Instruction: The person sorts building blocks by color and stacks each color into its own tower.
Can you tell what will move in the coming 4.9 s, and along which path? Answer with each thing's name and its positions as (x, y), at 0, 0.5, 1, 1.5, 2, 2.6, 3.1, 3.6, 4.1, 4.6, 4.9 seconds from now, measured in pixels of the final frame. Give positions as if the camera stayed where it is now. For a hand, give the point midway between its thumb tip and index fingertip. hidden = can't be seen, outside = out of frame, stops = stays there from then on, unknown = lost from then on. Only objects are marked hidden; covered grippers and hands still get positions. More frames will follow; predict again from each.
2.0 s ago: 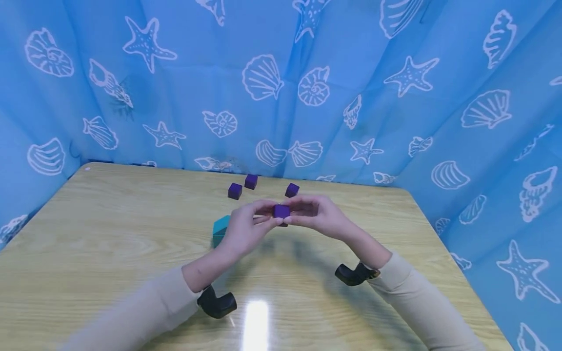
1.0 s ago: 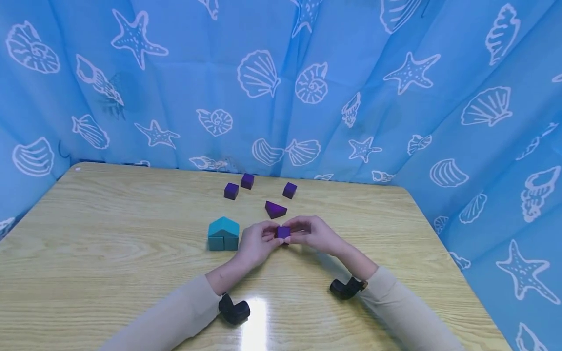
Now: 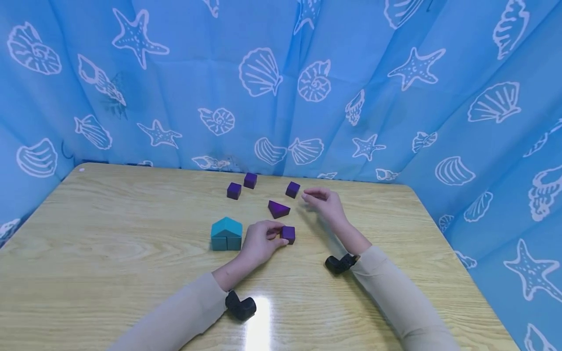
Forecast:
purple cube: (292, 190) (292, 190) (292, 190) (296, 191) (305, 205) (307, 224) (303, 235) stops
right hand: (309, 194) (301, 187) (299, 187) (303, 188) (312, 203) (315, 222) (309, 233) (308, 233) (308, 231) (299, 207) (289, 195)

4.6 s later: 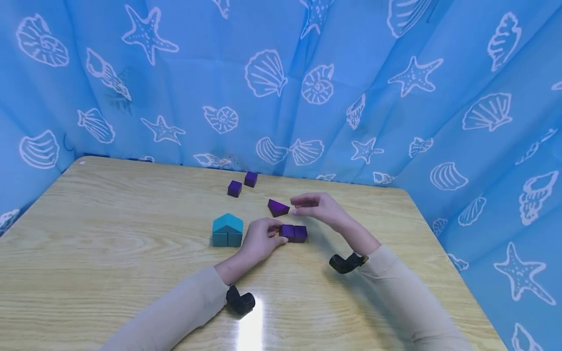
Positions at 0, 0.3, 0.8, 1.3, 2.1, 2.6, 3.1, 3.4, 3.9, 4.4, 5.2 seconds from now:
purple cube: (251, 179) (251, 179) (251, 179) (251, 179) (249, 179) (250, 179) (255, 177) (264, 181) (278, 187) (285, 203) (289, 222)
right hand: (298, 206) (289, 194) (276, 178) (267, 169) (256, 176) (257, 177) (262, 176) (271, 179) (286, 186) (294, 202) (298, 221)

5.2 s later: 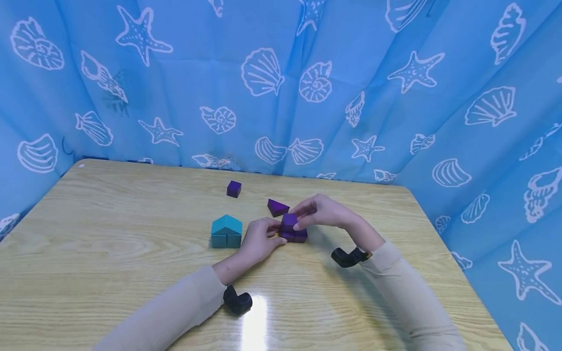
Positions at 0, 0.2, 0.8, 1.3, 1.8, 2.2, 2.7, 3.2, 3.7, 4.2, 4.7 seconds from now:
purple cube: (234, 189) (234, 189) (234, 189) (234, 189) (234, 189) (234, 189) (234, 189) (232, 189) (233, 188) (234, 184) (245, 179)
right hand: (297, 221) (299, 223) (298, 225) (295, 209) (273, 177) (251, 165) (239, 174) (238, 186) (238, 187) (241, 182) (252, 179)

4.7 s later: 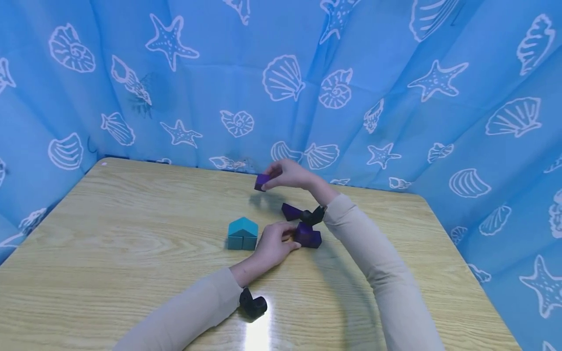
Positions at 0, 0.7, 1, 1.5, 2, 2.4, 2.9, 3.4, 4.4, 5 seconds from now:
purple cube: (262, 182) (273, 184) (283, 189) (302, 196) (312, 204) (318, 210) (321, 221) (320, 229) stops
right hand: (268, 183) (280, 184) (290, 189) (309, 197) (320, 203) (324, 210) (328, 222) (327, 231) (324, 232) (318, 210)

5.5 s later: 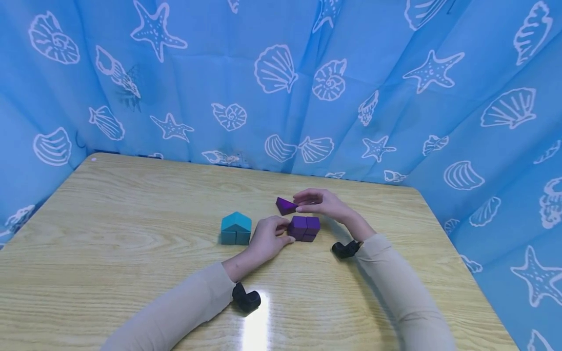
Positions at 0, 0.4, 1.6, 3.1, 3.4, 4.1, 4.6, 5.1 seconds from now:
purple triangular block: (286, 206) (286, 206) (286, 205) (313, 198) (319, 199) (319, 199) (320, 204) (310, 215)
right hand: (302, 203) (294, 203) (285, 205) (316, 195) (322, 195) (321, 199) (322, 205) (313, 214)

